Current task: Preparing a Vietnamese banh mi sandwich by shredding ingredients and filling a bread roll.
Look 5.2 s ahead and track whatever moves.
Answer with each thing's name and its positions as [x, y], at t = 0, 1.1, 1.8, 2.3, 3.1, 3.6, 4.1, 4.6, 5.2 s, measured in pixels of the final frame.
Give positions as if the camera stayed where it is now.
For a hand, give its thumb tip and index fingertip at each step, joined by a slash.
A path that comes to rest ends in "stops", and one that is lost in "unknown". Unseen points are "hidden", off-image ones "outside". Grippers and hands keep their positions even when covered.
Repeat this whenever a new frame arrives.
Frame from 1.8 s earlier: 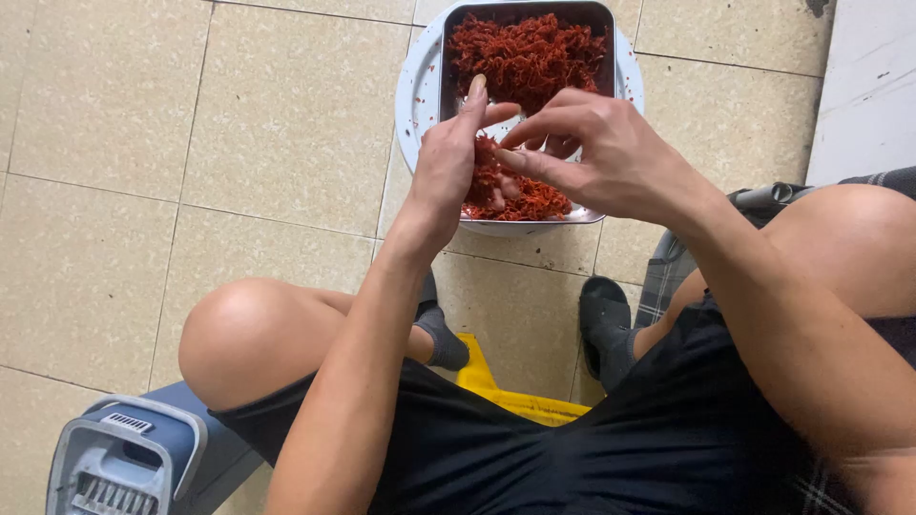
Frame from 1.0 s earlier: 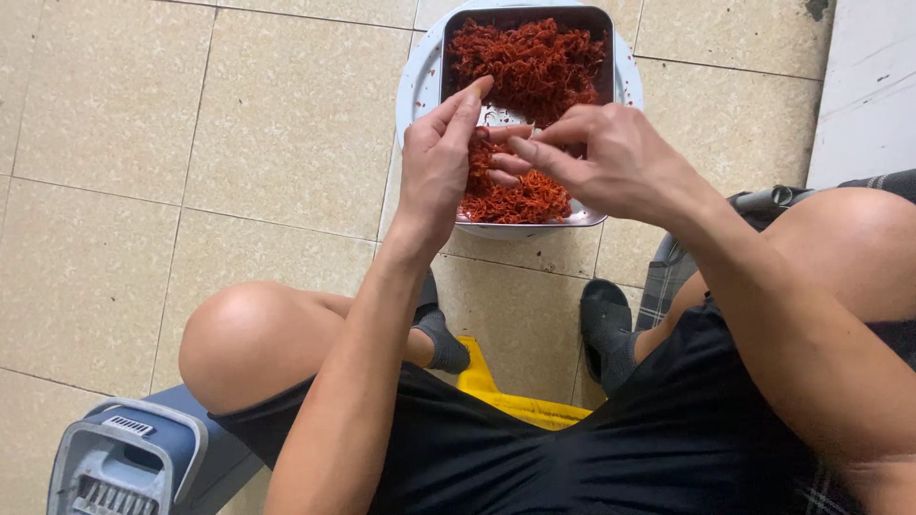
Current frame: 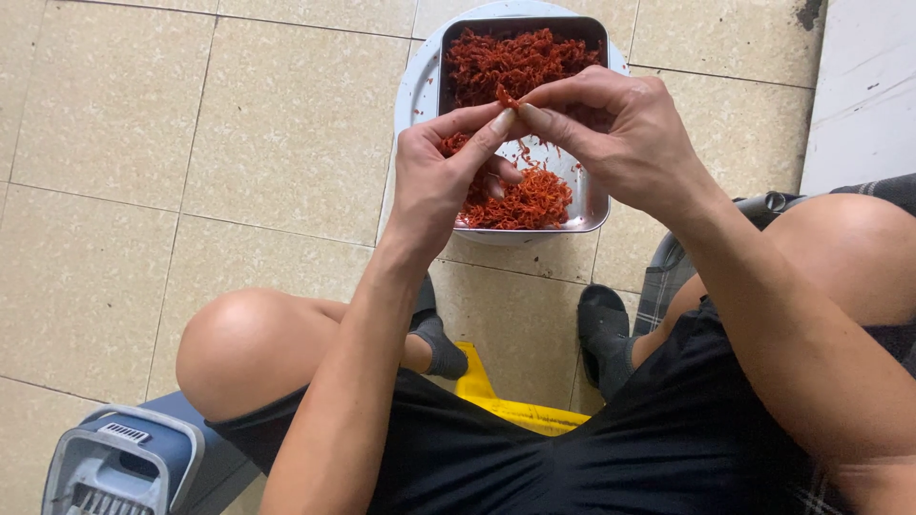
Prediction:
small strip of red dried meat: [510, 103] [519, 111] [520, 112] [532, 123] [555, 126] [553, 127] [563, 128] stops
handful of red dried meat shreds: [461, 154] [468, 156] [470, 157] [474, 157] [495, 159] [493, 161] [502, 161] stops
left hand: [503, 124]/[515, 105] [519, 134]/[529, 120] [518, 135]/[531, 123] [517, 136]/[530, 129] [545, 137]/[552, 136] [544, 138]/[552, 138] [549, 141]/[562, 133] stops
right hand: [533, 120]/[526, 105] [540, 126]/[531, 111] [541, 128]/[535, 116] [554, 110]/[544, 98] [897, 0]/[825, 33] [859, 53]/[865, 28] [596, 125]/[587, 115] [576, 136]/[569, 123] [576, 135]/[569, 123]

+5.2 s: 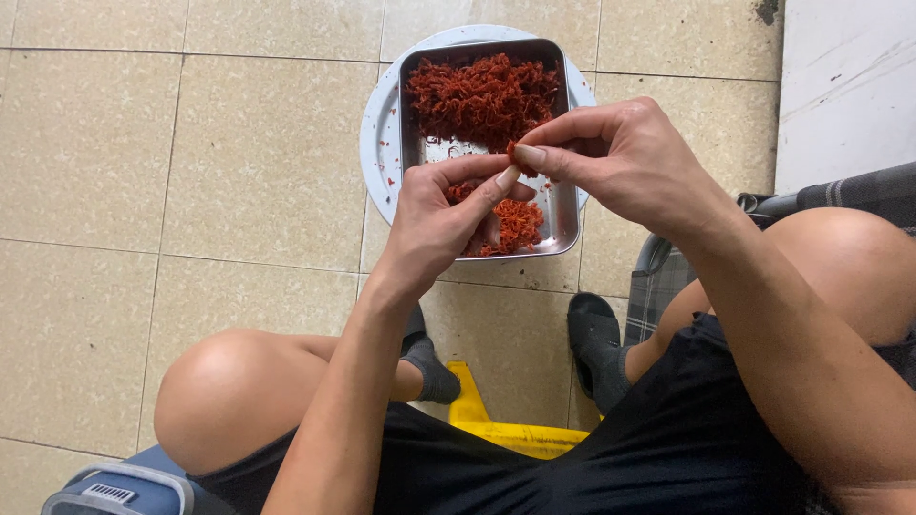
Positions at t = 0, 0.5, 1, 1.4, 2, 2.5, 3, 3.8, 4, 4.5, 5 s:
small strip of red dried meat: [518, 157] [515, 155] [510, 156] [507, 157] [507, 159] [506, 165] [502, 156] [476, 152] [480, 148] stops
handful of red dried meat shreds: [461, 193] [455, 193] [455, 191] [451, 192] [451, 192] [451, 195] [454, 192] [437, 191] [440, 191] [446, 194] [439, 187]
left hand: [508, 175]/[523, 160] [501, 170]/[519, 157] [498, 169]/[512, 166] [495, 170]/[506, 164] [496, 173]/[504, 166] [495, 175]/[505, 172] [496, 166]/[504, 159] [477, 169]/[482, 158] [482, 167]/[490, 157] [486, 172]/[491, 161] [483, 165]/[485, 153]
right hand: [531, 161]/[524, 148] [542, 146]/[532, 134] [598, 117]/[575, 102] [628, 88]/[595, 89] [634, 156]/[582, 150] [650, 146]/[611, 133] [518, 161]/[515, 151] [504, 155]/[507, 149] [492, 162]/[497, 156] [487, 164]/[490, 170] [509, 134]/[501, 153]

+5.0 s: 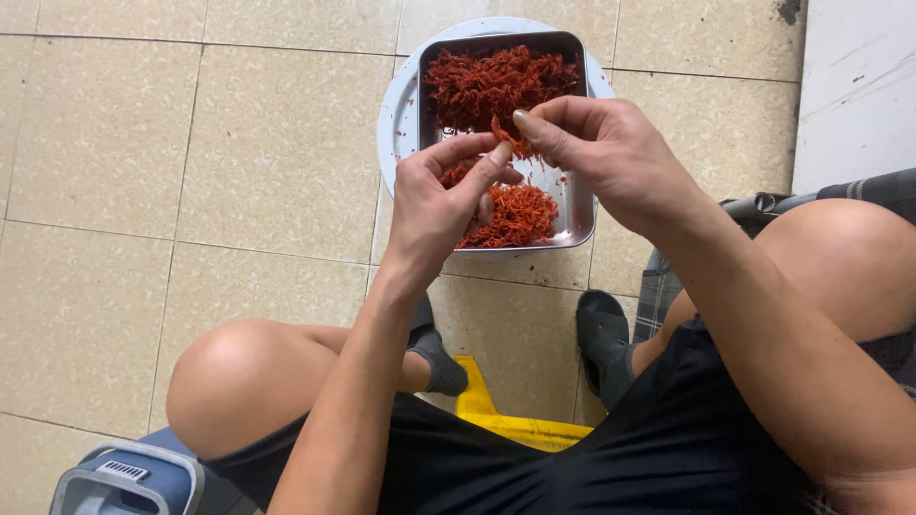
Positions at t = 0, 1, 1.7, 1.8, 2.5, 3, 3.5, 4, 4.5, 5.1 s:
left hand: [502, 153]/[504, 142] [500, 154]/[500, 152] [504, 156]/[516, 145] [508, 157]/[518, 148] [503, 154]/[512, 141] [510, 160]/[521, 158] [504, 151]/[515, 141] [509, 159]/[522, 164] [495, 149]/[504, 142] [481, 143]/[491, 134]
right hand: [530, 121]/[519, 142] [544, 110]/[535, 116] [521, 140]/[517, 140] [520, 148]/[519, 143] [535, 135]/[532, 121] [517, 152]/[521, 154] [534, 136]/[524, 124] [516, 147]/[515, 148] [560, 102]/[553, 106] [556, 105]/[541, 110]

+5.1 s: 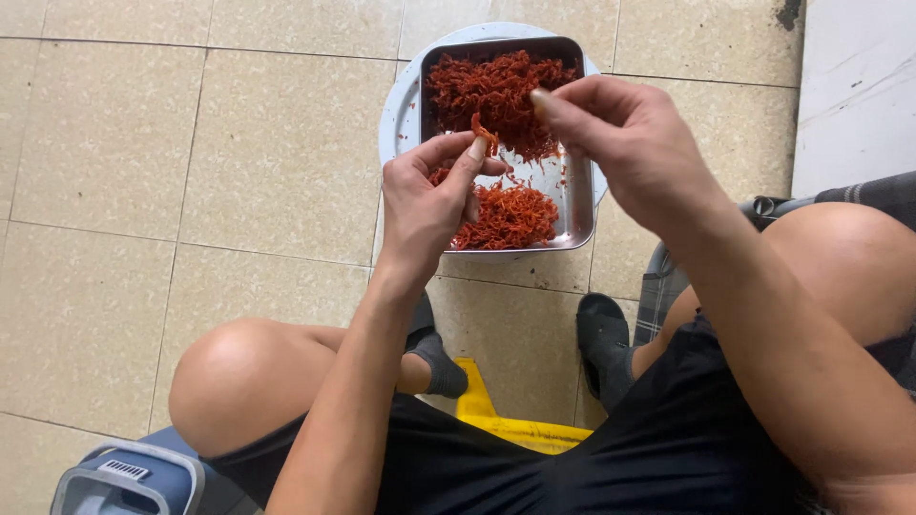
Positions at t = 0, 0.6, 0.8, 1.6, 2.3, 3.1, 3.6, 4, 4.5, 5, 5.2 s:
small strip of red dried meat: [484, 133] [495, 136] [499, 135] [502, 133] [507, 133] [500, 138] [500, 139] [504, 139] [495, 141] [493, 138] [463, 119]
handful of red dried meat shreds: [442, 175] [447, 180] [449, 180] [457, 177] [454, 182] [451, 177] [451, 178] [453, 180] [447, 179] [448, 177] [421, 167]
left hand: [479, 146]/[488, 137] [490, 151]/[502, 146] [492, 151]/[505, 140] [497, 153]/[507, 143] [499, 153]/[508, 142] [497, 156]/[500, 146] [495, 153]/[499, 144] [499, 156]/[505, 149] [492, 154]/[497, 148] [489, 153]/[496, 146] [462, 136]/[469, 131]
right hand: [552, 108]/[537, 113] [559, 96]/[544, 103] [523, 134]/[514, 129] [526, 129]/[523, 138] [535, 126]/[521, 105] [523, 156]/[509, 100] [519, 153]/[512, 96] [517, 158]/[508, 94] [526, 153]/[519, 99] [510, 167]/[509, 110] [520, 161]/[517, 105]

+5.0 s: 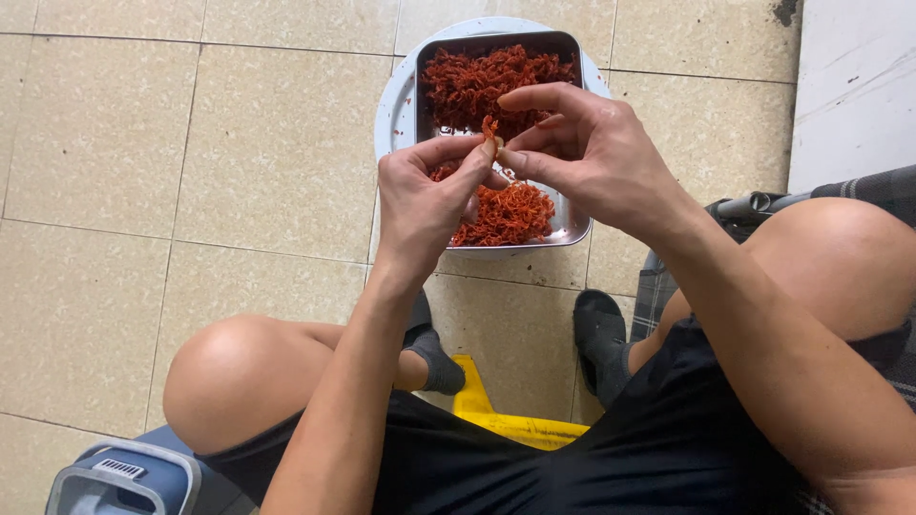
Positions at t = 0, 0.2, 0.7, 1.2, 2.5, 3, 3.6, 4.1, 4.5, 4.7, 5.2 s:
small strip of red dried meat: [491, 133] [461, 113] [503, 126] [514, 131] [509, 137] [500, 132] [504, 141] [510, 132] [503, 125] stops
handful of red dried meat shreds: [445, 172] [418, 162] [446, 178] [449, 180] [452, 183] [445, 178] stops
left hand: [487, 148]/[494, 141] [459, 131]/[466, 126] [493, 147]/[506, 134] [503, 156]/[511, 146] [501, 159]/[512, 151] [491, 147]/[503, 141] [493, 152]/[505, 147] [503, 154]/[508, 143] [495, 150]/[501, 140] [495, 149]/[501, 138] [500, 153]/[506, 143]
right hand: [508, 162]/[507, 104] [518, 156]/[515, 100] [526, 122]/[517, 125] [513, 145]/[515, 145] [511, 157]/[514, 154] [517, 146]/[514, 136] [508, 143]/[510, 152] [523, 134]/[519, 142] [523, 128]/[515, 138] [520, 130]/[514, 138] [516, 134]/[510, 148]

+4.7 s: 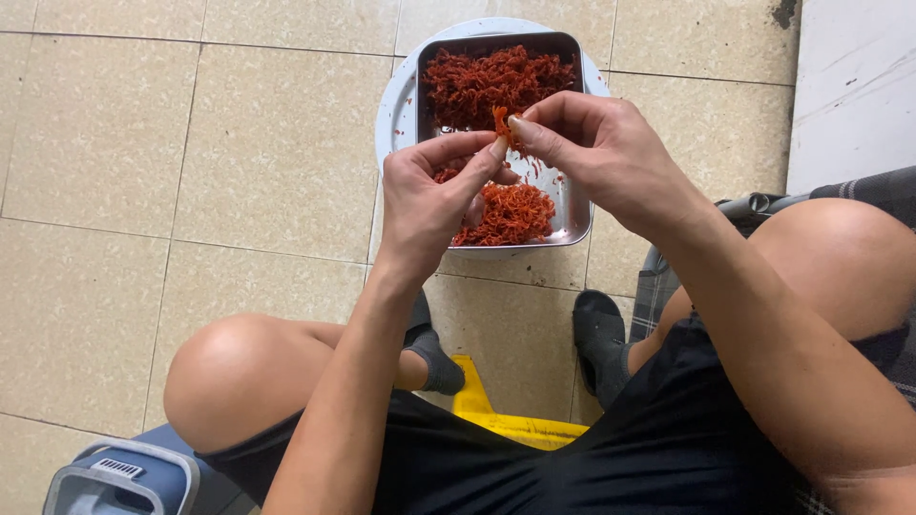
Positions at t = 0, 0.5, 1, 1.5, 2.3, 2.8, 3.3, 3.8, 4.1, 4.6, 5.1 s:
right hand: [522, 130]/[516, 138] [518, 134]/[512, 147] [543, 114]/[526, 130] [531, 125]/[516, 112] [524, 132]/[512, 122] [516, 140]/[518, 142] [513, 143]/[515, 146] [532, 124]/[527, 123] [513, 137]/[512, 139] [528, 127]/[524, 143] [512, 139]/[513, 147]

